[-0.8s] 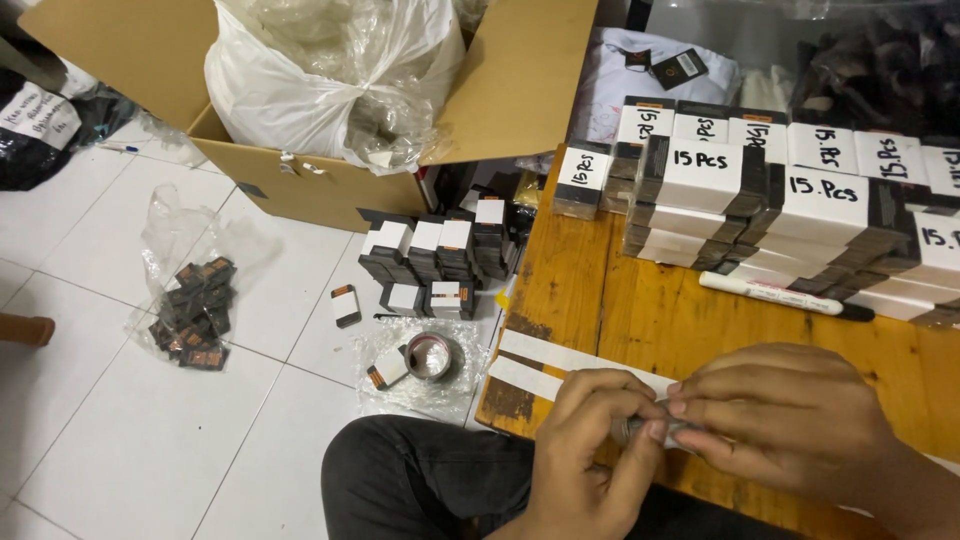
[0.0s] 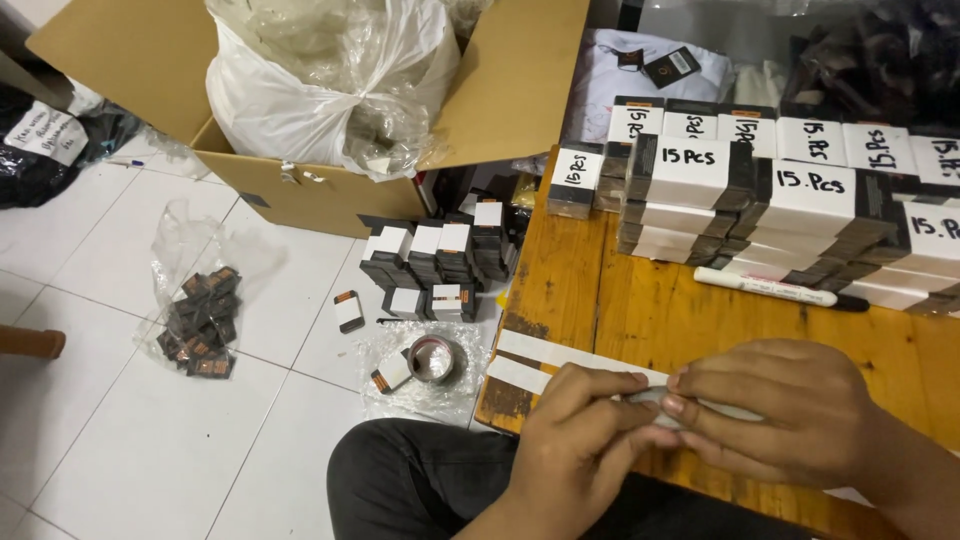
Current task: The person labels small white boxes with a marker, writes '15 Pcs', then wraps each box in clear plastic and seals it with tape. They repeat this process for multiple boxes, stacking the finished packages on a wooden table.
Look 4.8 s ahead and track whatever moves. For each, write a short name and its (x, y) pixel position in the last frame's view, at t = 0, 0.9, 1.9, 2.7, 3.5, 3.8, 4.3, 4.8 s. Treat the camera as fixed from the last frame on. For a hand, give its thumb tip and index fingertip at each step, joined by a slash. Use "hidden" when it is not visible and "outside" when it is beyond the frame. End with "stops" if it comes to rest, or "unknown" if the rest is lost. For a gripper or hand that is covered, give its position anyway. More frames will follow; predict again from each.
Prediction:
plastic-wrapped black box with white '15 Pcs' band: (672, 408) (655, 397) (660, 396) (659, 395) (659, 395) (655, 395) (646, 400) (641, 406)
left hand: (669, 428)/(662, 414) (661, 421)/(677, 417) (654, 410)/(680, 401) (658, 405)/(678, 400) (650, 405)/(675, 398) (651, 411)/(661, 405) (646, 405)/(639, 402) (645, 420)/(626, 404)
right hand: (667, 433)/(667, 405) outside outside outside outside unknown

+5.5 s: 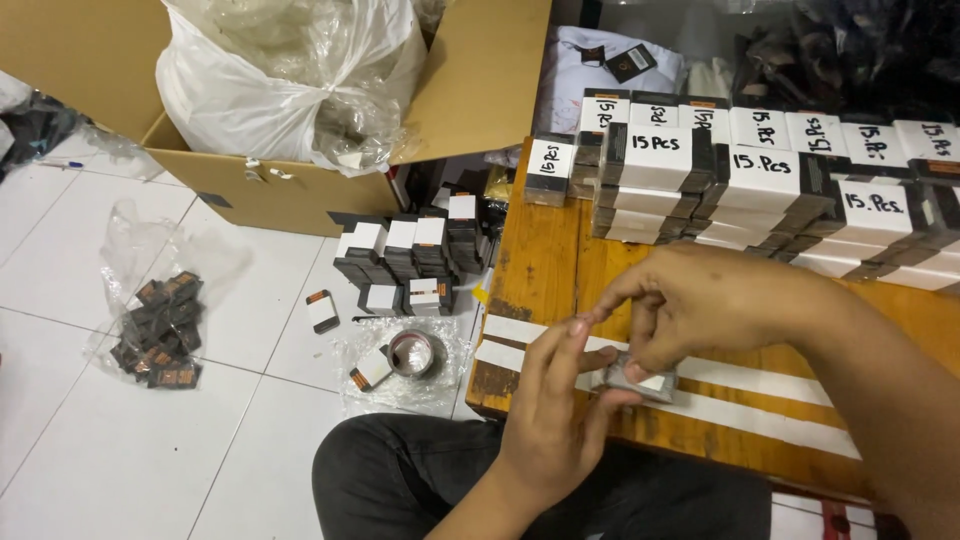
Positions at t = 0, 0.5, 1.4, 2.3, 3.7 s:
plastic-wrapped black box with white '15 Pcs' band: (630, 375) (634, 382) (590, 311) (591, 343) (912, 193)
left hand: (630, 387)/(584, 329) (645, 425)/(565, 289) (582, 362)/(553, 295) (585, 385)/(559, 305) (598, 375)/(573, 328)
right hand: (629, 380)/(588, 337) (623, 388)/(588, 380) (610, 317)/(589, 272) (602, 388)/(570, 291) (877, 233)/(878, 174)

